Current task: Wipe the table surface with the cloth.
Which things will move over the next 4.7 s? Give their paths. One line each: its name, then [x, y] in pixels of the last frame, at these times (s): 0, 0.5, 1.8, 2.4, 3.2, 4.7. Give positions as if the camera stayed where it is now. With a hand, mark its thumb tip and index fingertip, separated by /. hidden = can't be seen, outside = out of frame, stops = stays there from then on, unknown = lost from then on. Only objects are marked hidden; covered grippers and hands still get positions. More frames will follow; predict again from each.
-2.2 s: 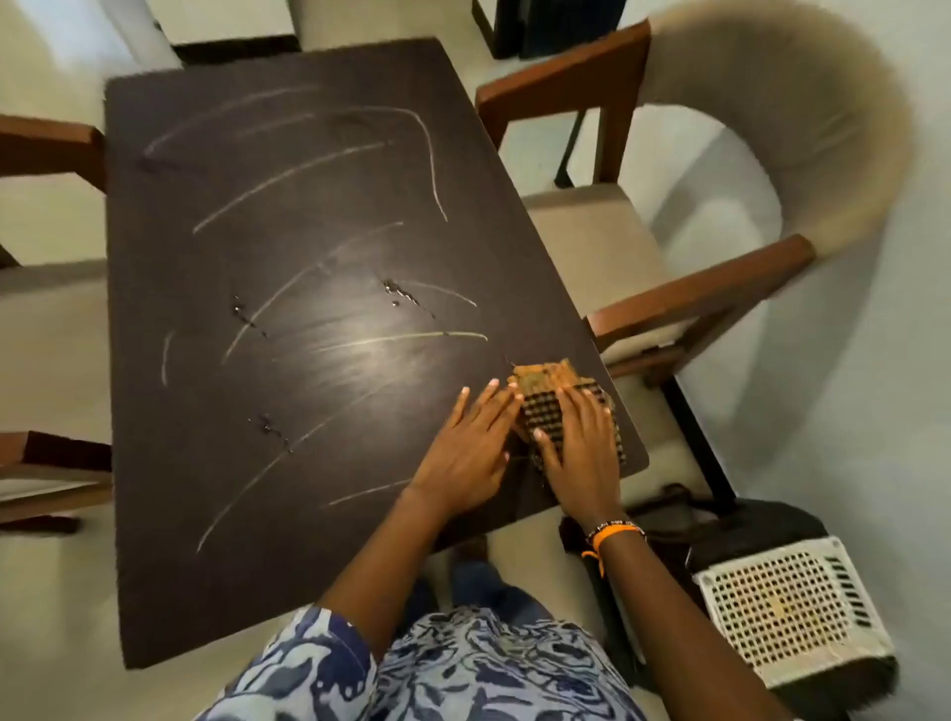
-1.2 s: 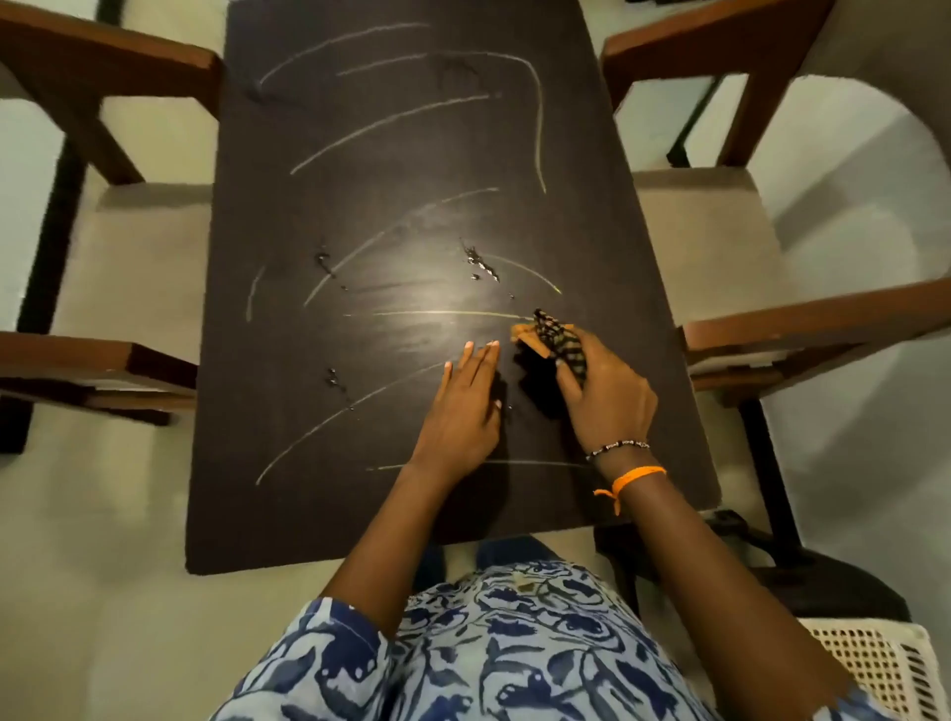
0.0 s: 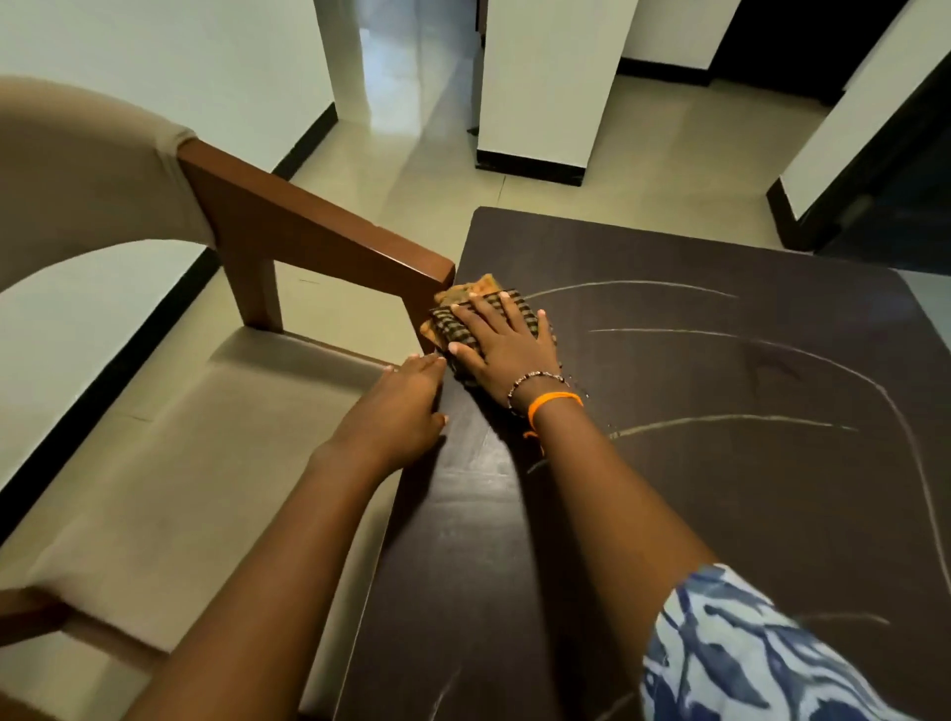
orange and black checked cloth: [484, 324] [660, 292] [624, 242] [526, 238] [555, 265] [544, 288]
left hand: [451, 406]/[448, 339] [500, 400]/[466, 306] [516, 371]/[495, 287] [515, 372]/[493, 290] [519, 385]/[469, 325] [523, 381]/[485, 296]
right hand: [451, 342]/[454, 304] [620, 285]/[638, 263] [592, 237]/[595, 214] [502, 251]/[495, 221] [525, 277]/[523, 244] [511, 305]/[508, 266]

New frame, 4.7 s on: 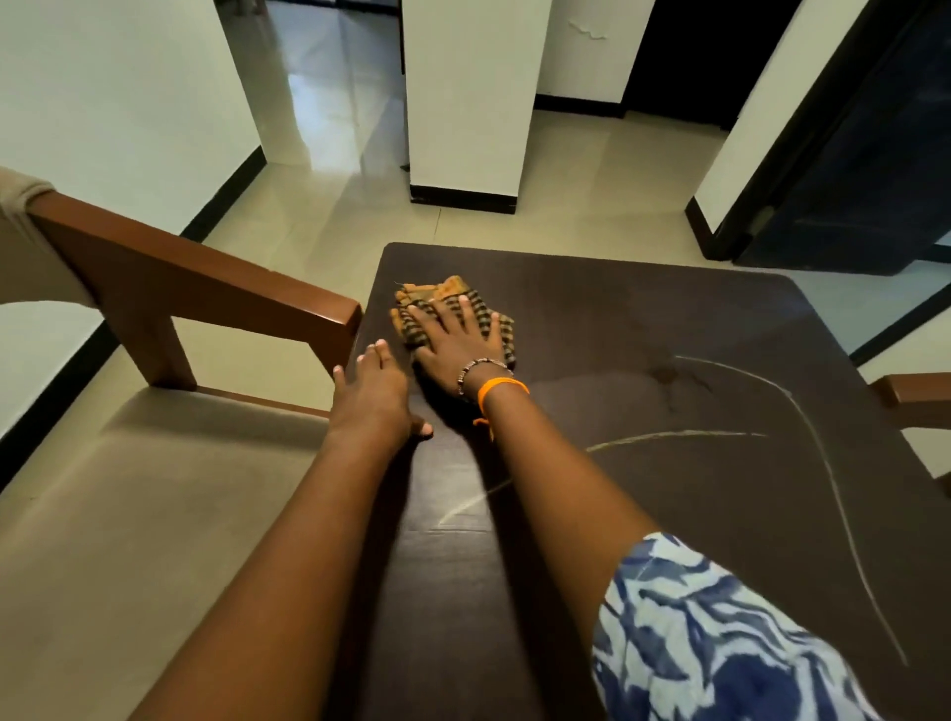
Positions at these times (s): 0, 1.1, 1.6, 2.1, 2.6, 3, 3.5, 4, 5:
orange and black checked cloth: [452, 323] [679, 311] [651, 285] [786, 291] [635, 334] [843, 391] [711, 396] [773, 420] [666, 411]
left hand: [432, 424]/[384, 337] [632, 419]/[590, 347] [639, 431]/[619, 347] [638, 430]/[617, 344] [649, 411]/[628, 330] [645, 510]/[599, 398] [644, 508]/[602, 400] [638, 510]/[597, 399] [599, 521]/[536, 397]
right hand: [418, 343]/[413, 303] [650, 325]/[641, 290] [619, 286]/[612, 258] [749, 288]/[757, 265] [595, 360]/[589, 317] [793, 394]/[804, 356] [666, 424]/[669, 371] [715, 422]/[731, 376] [607, 431]/[618, 382]

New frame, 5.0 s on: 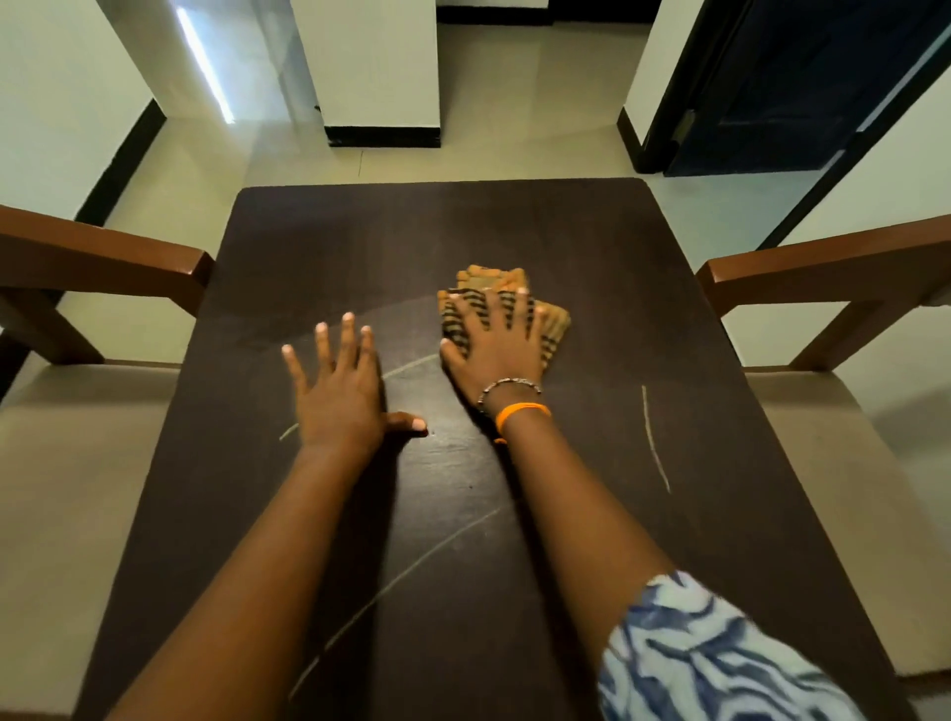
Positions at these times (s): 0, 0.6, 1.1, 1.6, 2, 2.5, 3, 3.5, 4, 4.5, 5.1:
orange and black checked cloth: [499, 315] [528, 325] [277, 335] [278, 323] [242, 277] [310, 347] [197, 382] [436, 371] [261, 400] [639, 393] [604, 385]
left hand: [428, 415]/[364, 315] [254, 468]/[199, 374] [236, 487]/[176, 383] [235, 482]/[167, 382] [237, 472]/[166, 377] [199, 547]/[162, 437] [196, 570]/[151, 443] [190, 573]/[139, 444] [230, 529]/[185, 415] [395, 520]/[347, 400] [511, 513]/[457, 389]
right hand: [445, 339]/[457, 295] [476, 341]/[497, 298] [243, 383]/[240, 337] [239, 360]/[241, 311] [206, 293]/[212, 260] [279, 385]/[291, 335] [146, 426]/[143, 375] [389, 390]/[408, 342] [196, 443]/[217, 399] [593, 410]/[609, 364] [562, 416]/[562, 359]

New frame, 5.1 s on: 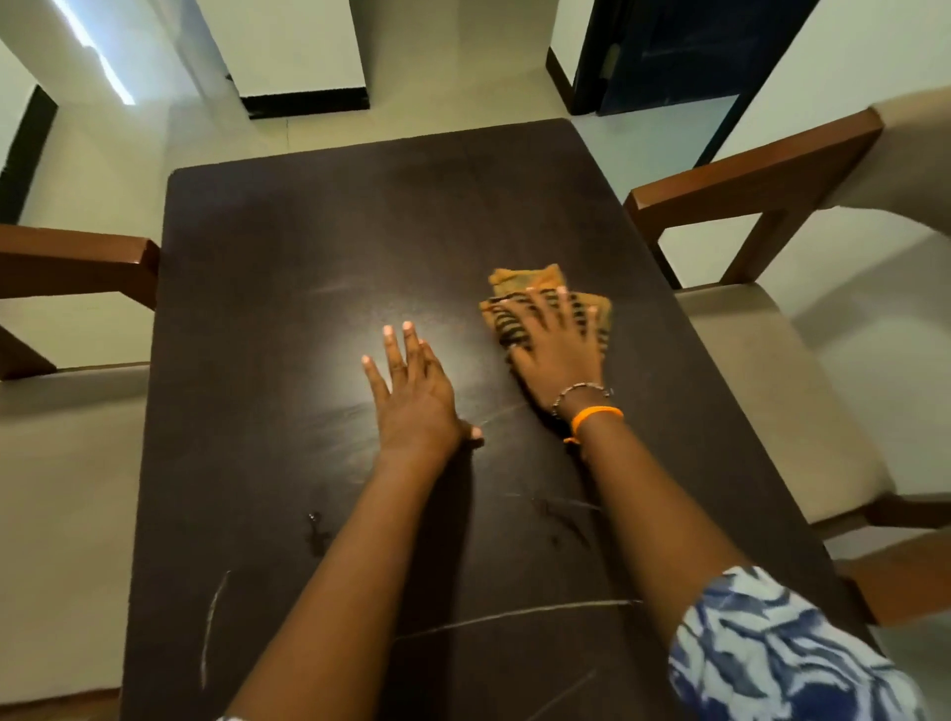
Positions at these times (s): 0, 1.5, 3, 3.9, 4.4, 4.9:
orange and black checked cloth: [547, 314] [681, 346] [347, 429] [189, 475] [230, 495] [193, 374]
left hand: [479, 432]/[416, 334] [553, 437]/[522, 327] [295, 539]/[200, 431] [94, 600]/[96, 539] [151, 560]/[144, 531] [135, 557]/[135, 529]
right hand: [514, 346]/[508, 296] [660, 376]/[658, 330] [307, 489]/[296, 427] [150, 539]/[129, 475] [197, 556]/[184, 483] [165, 415]/[148, 365]

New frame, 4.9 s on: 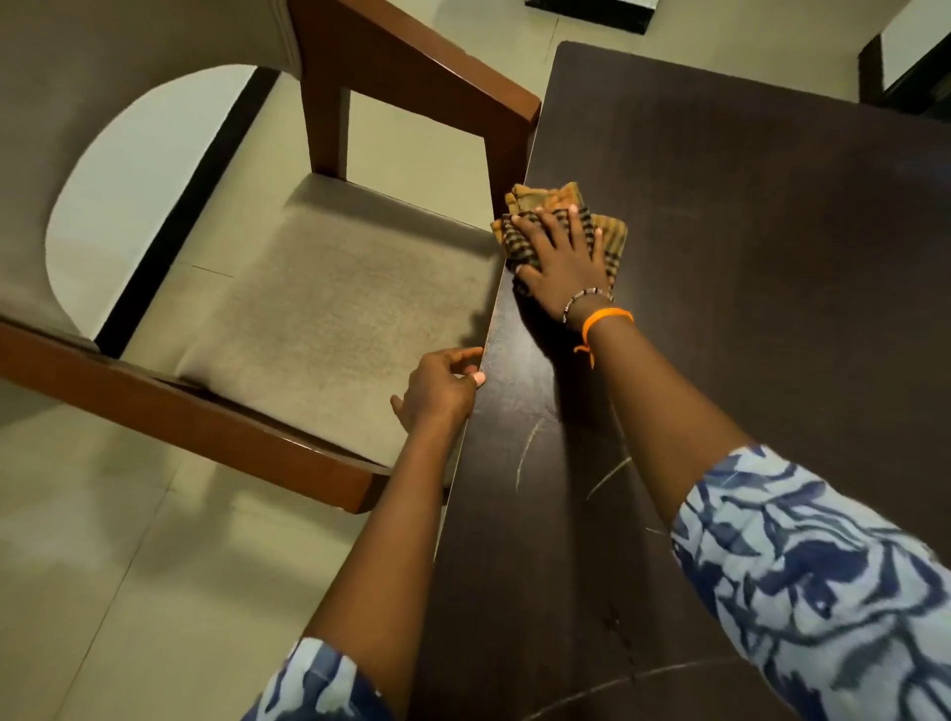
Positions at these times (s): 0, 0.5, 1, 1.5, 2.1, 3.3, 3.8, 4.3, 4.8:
orange and black checked cloth: [557, 238] [650, 357] [524, 375] [713, 407] [679, 417] outside outside [799, 423] outside
left hand: [479, 364]/[476, 342] [474, 415]/[466, 395] [459, 416]/[467, 400] [461, 428]/[465, 402] [505, 451]/[515, 393] [730, 477]/[759, 415] [734, 471]/[771, 409] [747, 464]/[771, 420] [749, 447]/[769, 401]
right hand: [521, 262]/[522, 214] [606, 387]/[612, 332] [475, 402]/[481, 343] [657, 428]/[682, 375] [641, 461]/[637, 395] [918, 531]/outside [904, 483]/[922, 433] [747, 444]/[757, 391] outside

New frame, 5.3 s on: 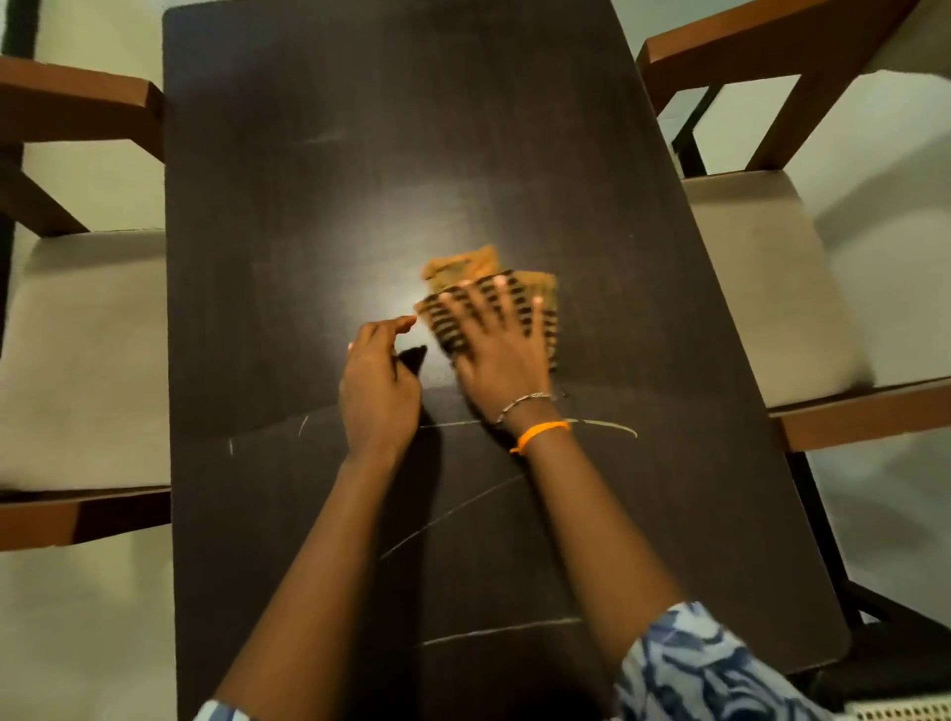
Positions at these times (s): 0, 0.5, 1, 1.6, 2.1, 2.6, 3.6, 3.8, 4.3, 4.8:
orange and black checked cloth: [490, 305] [519, 332] [721, 327] [572, 386] [601, 404] [663, 396] [505, 397] [287, 436] [473, 389] [201, 450]
left hand: [388, 361]/[409, 318] [416, 363]/[429, 326] [476, 403]/[487, 359] [445, 414]/[460, 359] [455, 442]/[469, 379] [351, 480]/[353, 413] [183, 570]/[165, 516] [161, 572]/[154, 517] [170, 541]/[175, 527] [178, 533]/[170, 529]
right hand: [456, 345]/[446, 297] [474, 369]/[478, 309] [684, 356]/[710, 302] [538, 436]/[535, 373] [549, 438]/[568, 378] [608, 431]/[634, 373] [450, 416]/[478, 363] [240, 479]/[238, 412] [433, 424]/[448, 364] [175, 515]/[168, 449]

